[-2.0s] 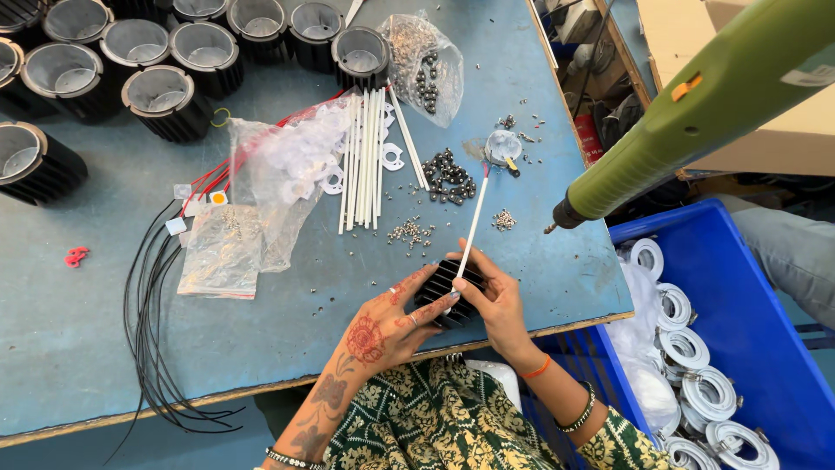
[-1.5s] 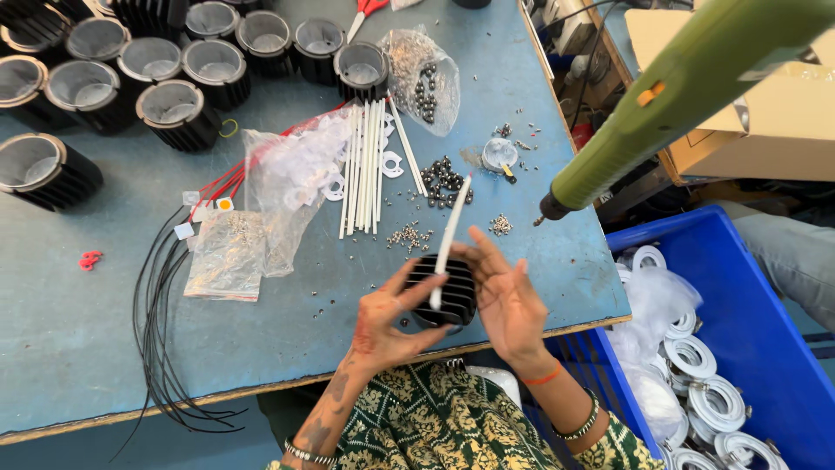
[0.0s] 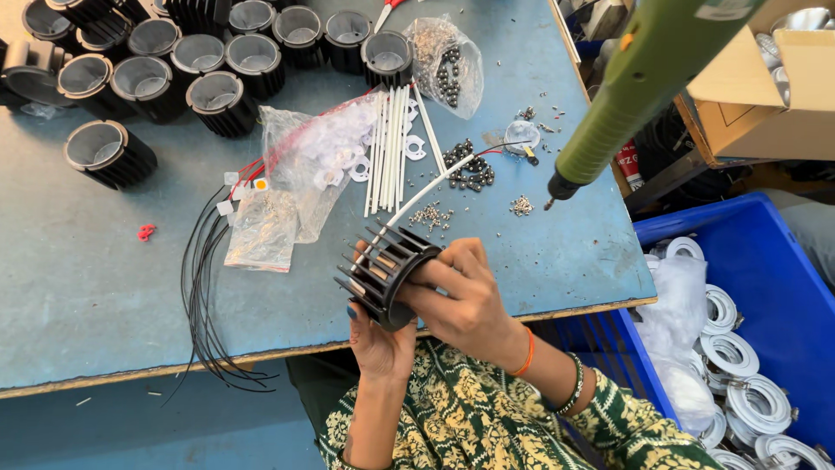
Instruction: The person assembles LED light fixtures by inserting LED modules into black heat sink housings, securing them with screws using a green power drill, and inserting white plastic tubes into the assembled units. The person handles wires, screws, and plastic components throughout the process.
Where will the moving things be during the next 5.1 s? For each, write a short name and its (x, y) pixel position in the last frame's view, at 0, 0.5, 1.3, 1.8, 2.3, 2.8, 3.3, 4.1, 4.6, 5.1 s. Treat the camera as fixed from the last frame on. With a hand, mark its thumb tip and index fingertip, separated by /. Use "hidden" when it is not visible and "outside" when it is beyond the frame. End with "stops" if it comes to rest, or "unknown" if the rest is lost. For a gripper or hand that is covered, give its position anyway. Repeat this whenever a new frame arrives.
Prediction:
black finned heat sink housing with white sleeved cable: (390, 275) (397, 272) (408, 268) (404, 267) (400, 267) stops
left hand: (351, 307)/(368, 267) (362, 298)/(377, 277) (377, 302)/(380, 261) (372, 301)/(377, 265) (369, 304)/(370, 263) (360, 300)/(369, 267) (362, 300)/(375, 265) (366, 302)/(376, 269) (358, 296)/(376, 267) (364, 300)/(378, 278)
right hand: (410, 301)/(396, 288) (433, 294)/(415, 290) (430, 263)/(440, 236) (427, 265)/(434, 234) (417, 273)/(426, 234) (414, 280)/(422, 233) (421, 264)/(429, 233) (427, 261)/(429, 236) (424, 272)/(441, 243) (419, 295)/(422, 292)

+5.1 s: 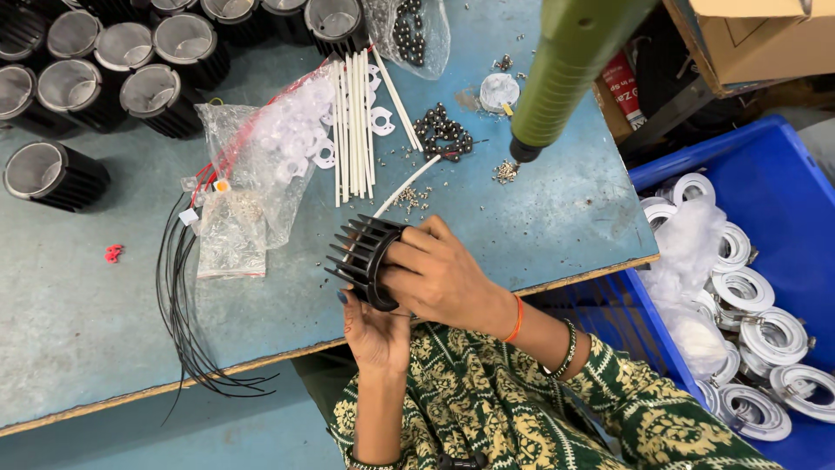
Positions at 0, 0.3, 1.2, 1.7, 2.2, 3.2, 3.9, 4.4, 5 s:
black finned heat sink housing with white sleeved cable: (372, 261) (375, 260) (374, 259) (381, 264) (383, 270) (438, 261) (433, 251) stops
small black cable clamp with screws: hidden hidden hidden hidden hidden (478, 169) (490, 232) (478, 233) (483, 237)
left hand: (344, 295)/(358, 269) (343, 297)/(354, 272) (353, 292)/(362, 272) (347, 301)/(357, 270) (350, 307)/(359, 277) (468, 291)/(441, 251) (462, 288)/(440, 240) stops
right hand: (393, 288)/(394, 285) (393, 291)/(391, 287) (401, 283)/(390, 277) (405, 268)/(423, 219) (394, 279)/(396, 231) (479, 171)/(472, 164) (501, 230)/(493, 224) (489, 240)/(481, 231) (488, 246)/(483, 233)

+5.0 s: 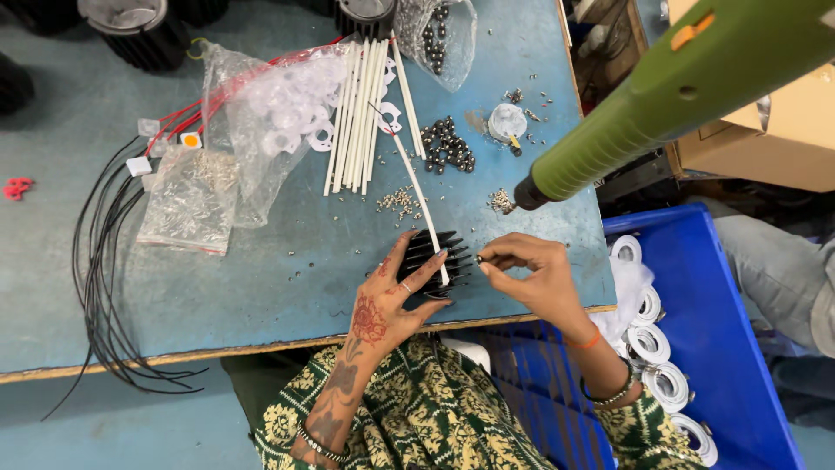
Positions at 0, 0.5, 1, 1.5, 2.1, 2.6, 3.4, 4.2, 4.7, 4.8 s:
green electric screwdriver: (678, 91) (678, 91) (678, 91) (678, 91) (678, 91) (757, 76) (755, 236) (682, 247) stops
small black cable clamp with screws: (480, 258) (451, 276) (438, 281) (437, 289) (449, 287) (456, 294) (455, 291) (452, 287) stops
left hand: (448, 305)/(446, 252) (450, 304)/(446, 251) (447, 305)/(446, 253) (447, 304)/(447, 252) (435, 287)/(442, 275) (439, 296)/(448, 287) (440, 293)/(448, 284) stops
right hand: (484, 268)/(480, 255) (464, 278)/(458, 264) (458, 281)/(449, 270) (457, 285)/(447, 278) (474, 272)/(467, 266) (750, 179)/(781, 72) (789, 319)/(625, 234) (714, 313)/(592, 235) (710, 308)/(588, 235) (707, 315)/(585, 236)

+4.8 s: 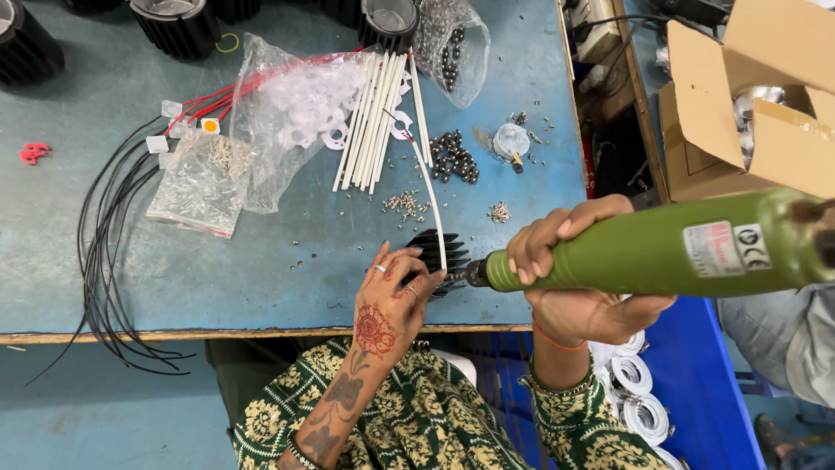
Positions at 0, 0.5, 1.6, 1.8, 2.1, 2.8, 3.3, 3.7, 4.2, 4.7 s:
green electric screwdriver: (659, 247) (645, 245) (647, 247) (642, 241) (634, 239) (612, 244) (633, 252) (646, 256) (628, 257) (628, 227)
left hand: (431, 286)/(446, 274) (432, 286)/(443, 275) (444, 294)/(438, 269) (444, 292)/(438, 268) (457, 302)/(435, 256) (461, 311)/(439, 257) (463, 309)/(442, 256) (463, 310)/(441, 256) (462, 310)/(437, 252) (462, 306)/(449, 258)
right hand: (682, 307)/(578, 236) (681, 297)/(566, 239) (688, 306)/(580, 232) (679, 299)/(573, 229) (674, 296)/(562, 235) (650, 299)/(540, 238) (671, 306)/(563, 232) (701, 316)/(568, 244) (699, 298)/(575, 238) (665, 282)/(556, 224)

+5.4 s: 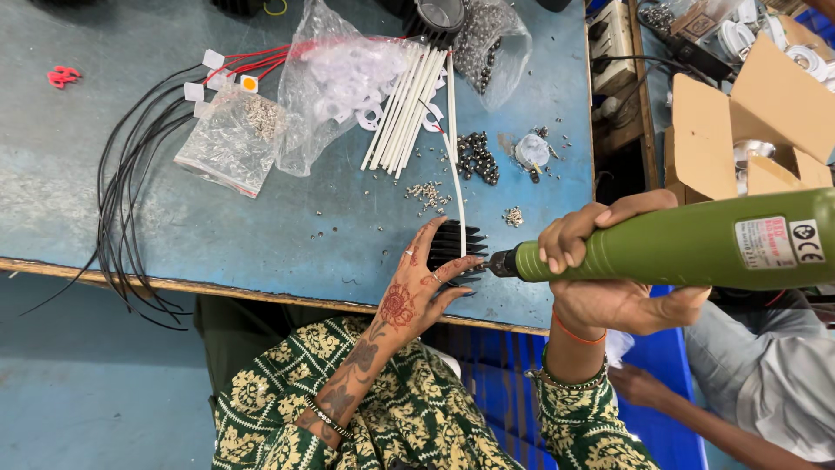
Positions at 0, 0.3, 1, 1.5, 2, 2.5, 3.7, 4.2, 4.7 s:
black finned heat sink housing with white sleeved cable: (455, 252) (456, 252) (469, 255) (518, 290) (540, 307) (537, 310) (590, 266) (593, 259) (602, 260)
green electric screwdriver: (685, 243) (672, 248) (744, 209) (795, 135) stops
empty black heat sink housing: (436, 18) (436, 18) (436, 18) (436, 18) (436, 18) (436, 18) (436, 18) (448, 14) outside
left hand: (468, 290)/(479, 257) (468, 293)/(468, 247) (470, 290)/(440, 225) (445, 261)/(482, 250) (460, 284)/(485, 272) (451, 281)/(479, 266) (500, 262)/(504, 258) (441, 50)/(442, 17) (438, 11)/outside
right hand: (718, 296)/(615, 224) (708, 298)/(608, 229) (802, 285)/(758, 193) (569, 306)/(589, 270) (516, 313)/(540, 276) (496, 316)/(532, 272) (610, 258)/(612, 259) (590, 286)/(608, 278) (520, 291)/(525, 284)

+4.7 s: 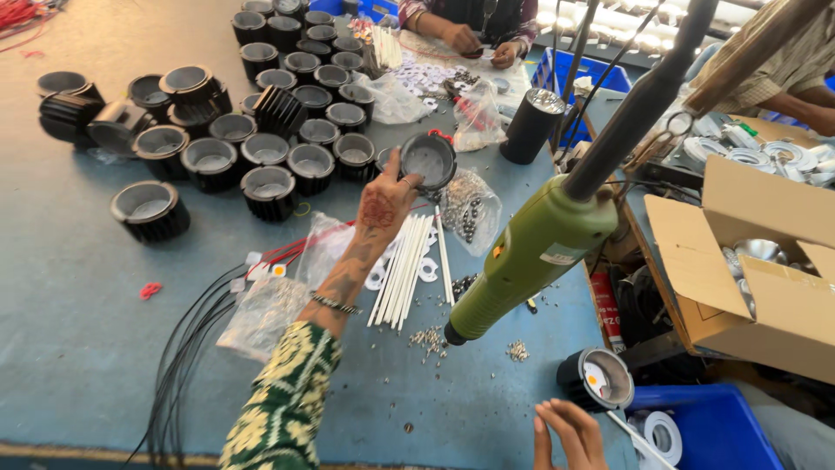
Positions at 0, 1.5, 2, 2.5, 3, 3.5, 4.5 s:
empty black heat sink housing: (425, 163) (442, 410) stops
LED chip with red and black wires: hidden (256, 251) (256, 251) (257, 238) (99, 112) (61, 339) (314, 375)
white plastic LED holder ring: (427, 269) (427, 269) (427, 269) (427, 269) (427, 269) (427, 255) (544, 353)
left hand: (414, 193)/(419, 179) (354, 280)/(359, 266) (306, 279)/(306, 266) (248, 235)/(244, 231) (129, 132)/(131, 141) (71, 358)/(66, 367) (309, 406)/(316, 391)
right hand: (541, 418)/(542, 409) (492, 383)/(489, 378) (489, 376)/(486, 372) (475, 371)/(472, 363) (452, 283)/(452, 276) (426, 262)/(434, 250) (536, 355)/(537, 346)

